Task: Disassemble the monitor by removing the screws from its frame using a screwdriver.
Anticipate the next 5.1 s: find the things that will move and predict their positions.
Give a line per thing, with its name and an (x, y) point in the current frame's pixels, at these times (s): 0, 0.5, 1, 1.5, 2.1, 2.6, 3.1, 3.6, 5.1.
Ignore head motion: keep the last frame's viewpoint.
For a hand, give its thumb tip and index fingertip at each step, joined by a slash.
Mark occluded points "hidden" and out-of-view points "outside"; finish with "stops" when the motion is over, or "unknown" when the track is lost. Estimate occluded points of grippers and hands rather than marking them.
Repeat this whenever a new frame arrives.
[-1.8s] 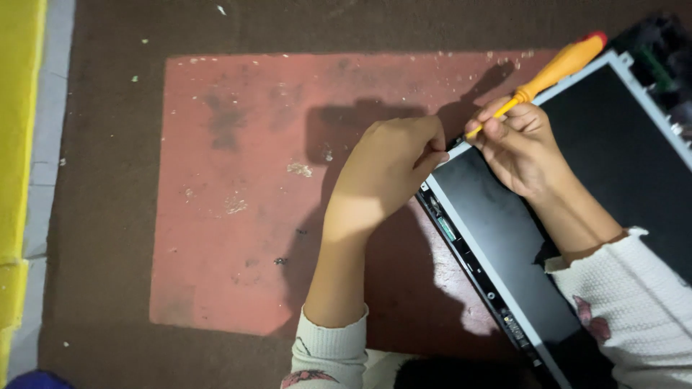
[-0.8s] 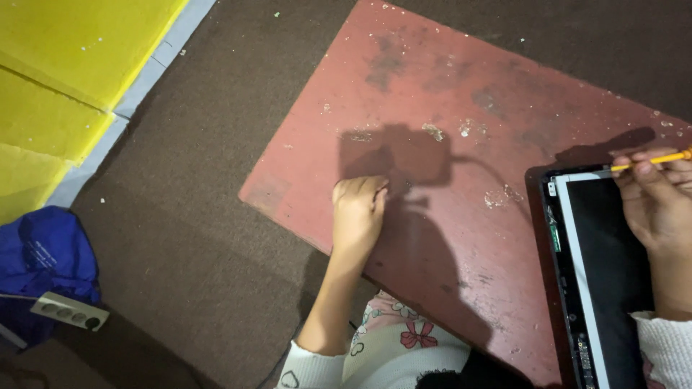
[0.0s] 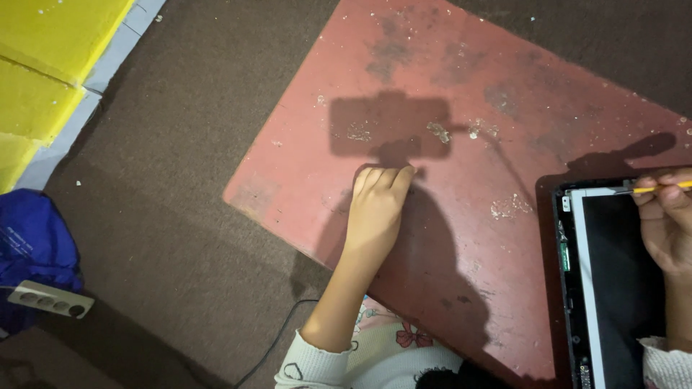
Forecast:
yellow screwdriver with red cap: (683, 185) (685, 186) outside outside outside (661, 229) (661, 226) (659, 228) (674, 234)
opened monitor: (633, 294) (633, 294) outside outside outside stops
left hand: (401, 194)/(410, 170) (400, 192)/(411, 168) (613, 213)/(612, 176) (577, 275)/(566, 216) outside (691, 253)/outside (689, 247)/outside (678, 244)/outside (673, 224)/outside
right hand: (664, 190)/(667, 182) (670, 193)/(671, 184) outside (625, 217)/(629, 210) (618, 232)/(595, 231) (600, 239)/(596, 237) (595, 239)/(608, 245) (593, 239)/(609, 245) (609, 232)/(590, 226)

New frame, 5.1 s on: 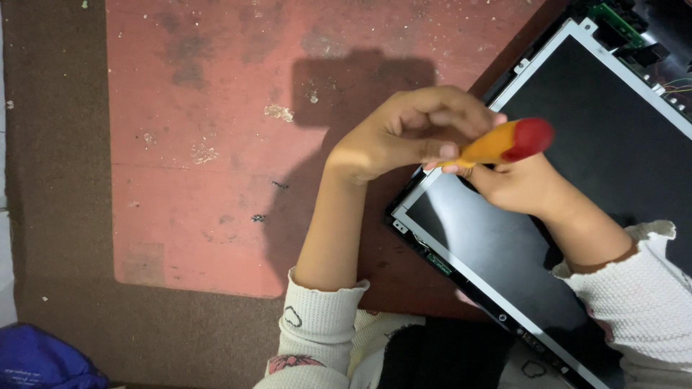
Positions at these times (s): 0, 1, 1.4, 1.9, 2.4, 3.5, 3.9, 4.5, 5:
yellow screwdriver with red cap: (487, 148) (485, 140) (462, 133) (460, 123) (482, 133) (542, 87) (587, 54) (595, 54) (551, 92)
left hand: (460, 151)/(487, 127) (475, 178)/(509, 131) (471, 180)/(493, 122) (470, 164)/(481, 116) (460, 154)/(491, 119) (434, 103)/(466, 88) (489, 171)/(486, 128) (334, 163)/(352, 159) (247, 206)/(240, 175)
right hand: (446, 162)/(429, 162) (446, 163)/(451, 154) (437, 170)/(446, 161) (441, 176)/(448, 155) (452, 158)/(446, 161) (465, 142)/(459, 141) (526, 99)/(514, 101) (533, 102)/(520, 94) (539, 103)/(536, 95)

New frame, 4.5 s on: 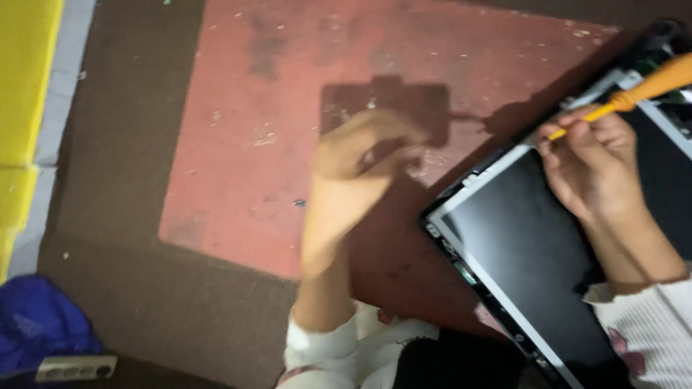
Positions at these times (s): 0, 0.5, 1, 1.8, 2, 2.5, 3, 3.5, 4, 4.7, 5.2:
yellow screwdriver with red cap: (638, 95) (591, 128) (569, 141) (595, 135) (640, 101) (624, 144) (616, 113) (604, 115) (596, 135) (563, 115) (583, 136)
opened monitor: (605, 238) (605, 238) (605, 238) (605, 238) (610, 233) (613, 266) (623, 265) stops
left hand: (402, 147)/(419, 145) (298, 186)/(299, 157) (302, 184)/(307, 154) (332, 183)/(342, 160) (453, 185)/(453, 149) (470, 266)/(452, 206) (641, 89)/(677, 49) (614, 125)/(661, 77) (631, 155)/(656, 91) (612, 151)/(605, 110) (568, 140)/(632, 120)
right hand: (576, 130)/(565, 123) (578, 137)/(576, 130) (581, 137)/(580, 131) (606, 140)/(606, 125) (656, 106)/(646, 94) (554, 148)/(540, 155) (541, 145)/(539, 157) (551, 146)/(529, 151) (549, 154)/(539, 160) (534, 154)/(548, 163) (544, 151)/(555, 163)

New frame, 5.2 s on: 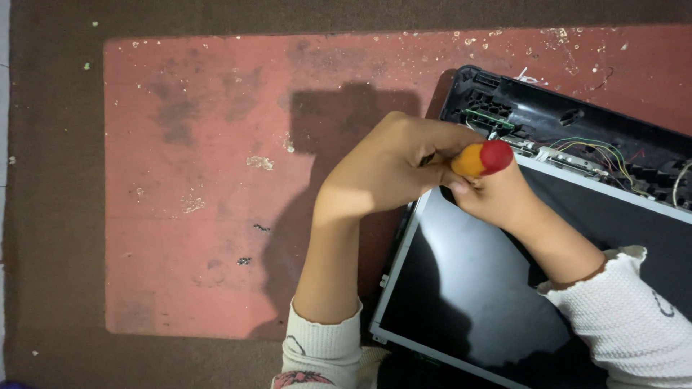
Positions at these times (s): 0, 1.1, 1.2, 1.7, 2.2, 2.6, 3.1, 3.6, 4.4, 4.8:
yellow screwdriver with red cap: (469, 161) (450, 149) (451, 147) (464, 144) (480, 142) (494, 134) (472, 157) (474, 164) (473, 147) (509, 109)
left hand: (450, 173)/(494, 151) (474, 179)/(474, 136) (476, 179)/(474, 131) (459, 174)/(448, 144) (461, 164)/(459, 141) (459, 156)/(487, 116) (487, 181)/(482, 151) (472, 195)/(487, 132) (462, 175)/(486, 130) (457, 170)/(465, 119)
right hand: (445, 175)/(462, 181) (452, 171)/(452, 160) (460, 165)/(454, 161) (442, 170)/(443, 157) (439, 175)/(441, 168) (452, 157)/(448, 167) (451, 177)/(443, 171) (444, 179)/(437, 174) (449, 170)/(452, 167) (454, 159)/(454, 156)

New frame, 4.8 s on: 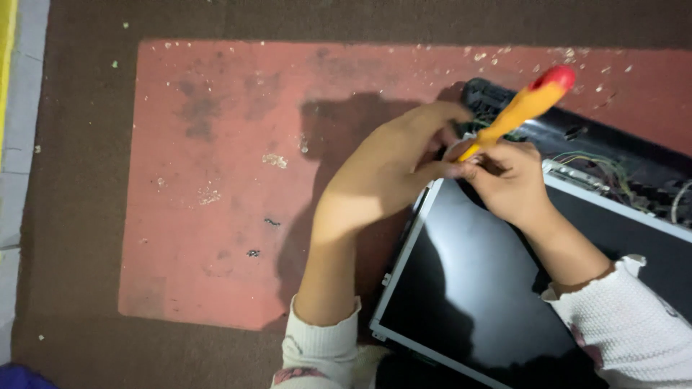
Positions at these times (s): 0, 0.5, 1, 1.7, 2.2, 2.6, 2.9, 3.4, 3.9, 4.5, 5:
yellow screwdriver with red cap: (510, 118) (529, 106) (547, 99) (505, 128) (502, 132) (502, 132) (529, 119) (518, 98) (515, 99) (530, 70) (514, 73)
left hand: (459, 170)/(468, 123) (431, 188)/(428, 173) (429, 177)/(428, 173) (219, 265)/(212, 246) (249, 242)/(230, 204) (246, 250)/(225, 211) (312, 265)/(308, 238) outside unknown
right hand: (457, 162)/(457, 160) (465, 147)/(466, 136) (483, 134)/(482, 124) (487, 137)/(486, 128) (485, 138)/(482, 129) (483, 141)/(481, 130) (469, 145)/(473, 138) (464, 138)/(461, 129) (458, 139)/(459, 124) (479, 100)/(475, 104) (479, 107)/(483, 118)

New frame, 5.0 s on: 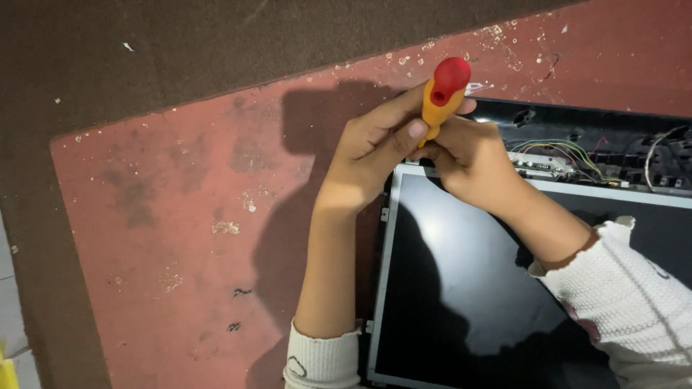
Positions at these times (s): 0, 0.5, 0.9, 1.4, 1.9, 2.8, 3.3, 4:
yellow screwdriver with red cap: (436, 110) (434, 111) (444, 137) (431, 133) (443, 121) (458, 137) (418, 141) (415, 143)
left hand: (425, 123)/(442, 79) (424, 130)/(434, 88) (455, 157)/(428, 144) (457, 161)/(451, 123) (458, 160)/(449, 123) (436, 162)/(451, 130) (450, 162)/(419, 140) (443, 171)/(438, 140)
right hand: (414, 142)/(422, 154) (441, 144)/(424, 148) (453, 157)/(441, 161) (437, 150)/(418, 158) (430, 155)/(414, 149) (428, 158)/(412, 146) (418, 163)/(418, 157) (431, 156)/(422, 156)

